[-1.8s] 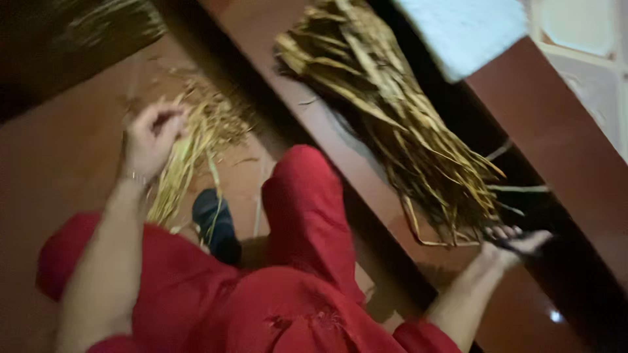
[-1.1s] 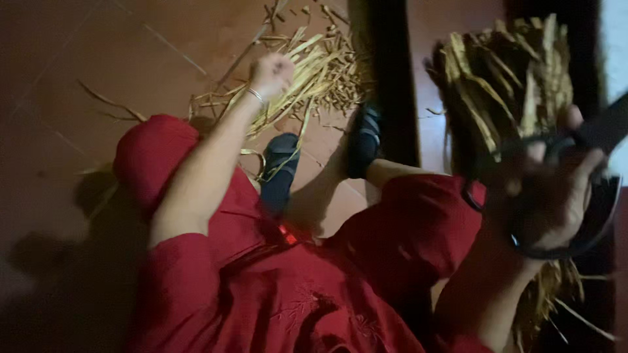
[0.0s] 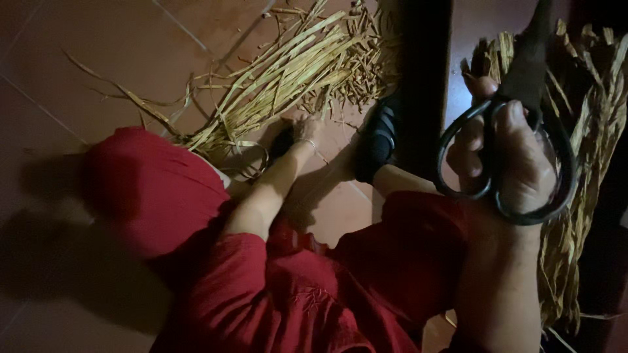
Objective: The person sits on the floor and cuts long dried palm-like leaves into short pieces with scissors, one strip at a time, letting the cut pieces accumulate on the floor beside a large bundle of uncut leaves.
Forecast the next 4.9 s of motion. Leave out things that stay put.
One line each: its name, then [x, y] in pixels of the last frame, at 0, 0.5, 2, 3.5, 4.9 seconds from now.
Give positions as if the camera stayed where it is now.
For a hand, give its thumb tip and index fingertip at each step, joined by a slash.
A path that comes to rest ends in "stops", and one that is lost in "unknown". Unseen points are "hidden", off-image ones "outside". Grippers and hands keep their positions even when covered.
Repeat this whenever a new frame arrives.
large black scissors: [517, 108] [525, 98] [476, 70] [465, 70] [449, 96]
small bunch of dried leaf strips: hidden hidden outside [411, 68] [409, 76]
left hand: [324, 134]/[321, 127] [294, 107]/[269, 77] [332, 4]/outside [417, 54]/[428, 45] [439, 75]/[415, 81]
right hand: [530, 113]/[503, 106] [540, 107]/[508, 100] [452, 59]/[450, 38] [395, 107]/[414, 93] [389, 124]/[409, 98]

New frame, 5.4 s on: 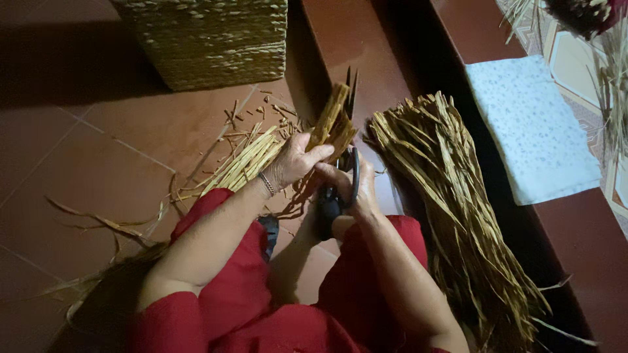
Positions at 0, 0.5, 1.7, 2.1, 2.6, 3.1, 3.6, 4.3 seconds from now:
large black scissors: [349, 142] [349, 147] [392, 139] [374, 138] [350, 144] [342, 155] [345, 158] [373, 143]
small bunch of dried leaf strips: [322, 142] [322, 145] [328, 164] [327, 161] [307, 152] [304, 149] [308, 153] [330, 169]
left hand: [331, 147]/[338, 140] [330, 149]/[335, 146] [337, 139]/[330, 123] [335, 148]/[339, 152] [318, 126]/[317, 137] [313, 124]/[314, 126] [320, 130]/[310, 148] [333, 159]/[322, 169]
right hand: [320, 167]/[328, 154] [317, 166]/[325, 158] [352, 152]/[366, 142] [336, 158]/[351, 145] [348, 154]/[345, 144] [348, 169]/[339, 156] [346, 170]/[343, 173] [344, 160]/[356, 141]

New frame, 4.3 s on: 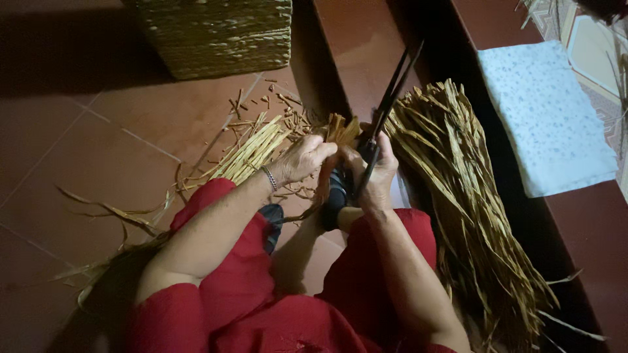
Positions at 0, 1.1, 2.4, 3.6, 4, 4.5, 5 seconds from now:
large black scissors: [377, 129] [380, 132] [434, 141] [320, 220] [337, 203] [366, 178] [375, 172]
small bunch of dried leaf strips: [332, 157] [334, 150] [322, 156] [268, 133] [271, 133] [292, 132] [296, 139]
left hand: [335, 147]/[324, 157] [327, 150]/[348, 123] [278, 133]/[306, 133] [243, 56]/[252, 56] [282, 76]/[288, 78] [306, 100]/[312, 104] [313, 112]/[318, 116]
right hand: [346, 147]/[359, 128] [343, 146]/[367, 123] [400, 151]/[411, 137] [325, 238]/[323, 231] [331, 222]/[337, 195] [385, 185]/[348, 181] [396, 184]/[359, 173]

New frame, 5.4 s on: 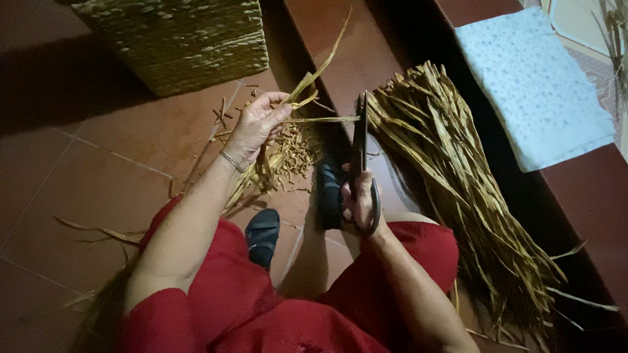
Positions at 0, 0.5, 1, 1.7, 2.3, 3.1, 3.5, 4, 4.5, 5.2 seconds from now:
large black scissors: [360, 162] [364, 158] [364, 159] [337, 181] [342, 170] [364, 161] [354, 164] [386, 156] [370, 144] [395, 106]
small bunch of dried leaf strips: [272, 135] [270, 137] [269, 141] [243, 122] [244, 124] [240, 126] [239, 122] [278, 138] [329, 158] [325, 142]
left hand: [288, 107]/[291, 101] [286, 115]/[294, 114] [290, 124]/[295, 128] [246, 86]/[240, 99] [249, 94]/[252, 100] [242, 99]/[246, 110] [244, 92]/[244, 104] [288, 122]/[298, 104] [327, 156]/[335, 153] [312, 174]/[312, 154]
right hand: [370, 174]/[346, 170] [383, 169]/[352, 154] [372, 172]/[352, 165] [355, 182]/[327, 188] [365, 172]/[325, 172] [378, 172]/[349, 159] [363, 167]/[340, 172] [355, 161]/[369, 148] [336, 156]/[346, 149] [365, 117]/[373, 112]

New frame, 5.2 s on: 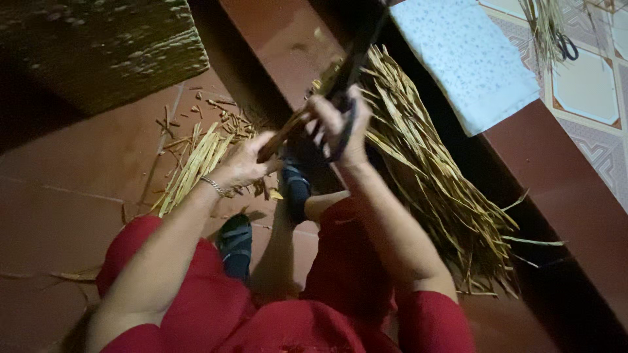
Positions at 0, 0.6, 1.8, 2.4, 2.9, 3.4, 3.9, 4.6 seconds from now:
large black scissors: [345, 86] [570, 166] [530, 228] [487, 185] [431, 128] [327, 80] [300, 95] [304, 93]
small bunch of dried leaf strips: [285, 132] [426, 119] hidden hidden hidden hidden hidden hidden
small bunch of dried leaf strips: hidden hidden hidden hidden [197, 187] [179, 170] [204, 128] [252, 125]
left hand: [278, 166]/[274, 147] [328, 81]/[330, 85] [232, 138]/[230, 136] [186, 175]/[181, 165] [200, 179]/[196, 173] [191, 153]/[191, 154] [213, 124]/[210, 119] [254, 124]/[259, 119]
right hand: [319, 100]/[326, 95] [546, 145]/[553, 137] [528, 207]/[522, 208] unknown

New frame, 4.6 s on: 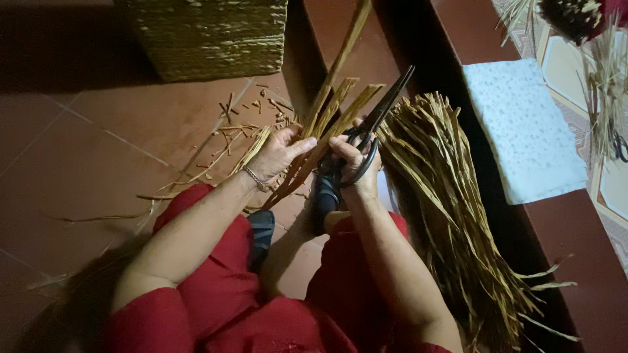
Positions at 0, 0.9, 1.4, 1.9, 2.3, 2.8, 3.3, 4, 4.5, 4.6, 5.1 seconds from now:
large black scissors: [368, 129] [370, 129] [373, 138] [368, 134] [338, 138] [334, 144] [318, 176] [343, 153] [334, 161] stops
small bunch of dried leaf strips: [310, 142] [324, 144] [332, 145] [331, 147] [313, 150] [310, 149] [304, 156] [291, 145] stops
left hand: [312, 142]/[317, 139] [318, 150]/[325, 140] [310, 159]/[319, 137] [320, 152]/[324, 134] [323, 136]/[321, 136] [319, 125]/[319, 124] [332, 130]/[335, 120] [317, 118]/[318, 116] [317, 121]/[316, 116] [317, 123]/[316, 118] [316, 124]/[319, 122]
right hand: [336, 142]/[356, 120] [334, 141]/[342, 137] [345, 148]/[347, 137] [334, 144]/[341, 138] [311, 158]/[317, 143] [312, 162]/[316, 150] [299, 179]/[307, 157] [346, 163]/[330, 160] [334, 167]/[326, 157] stops

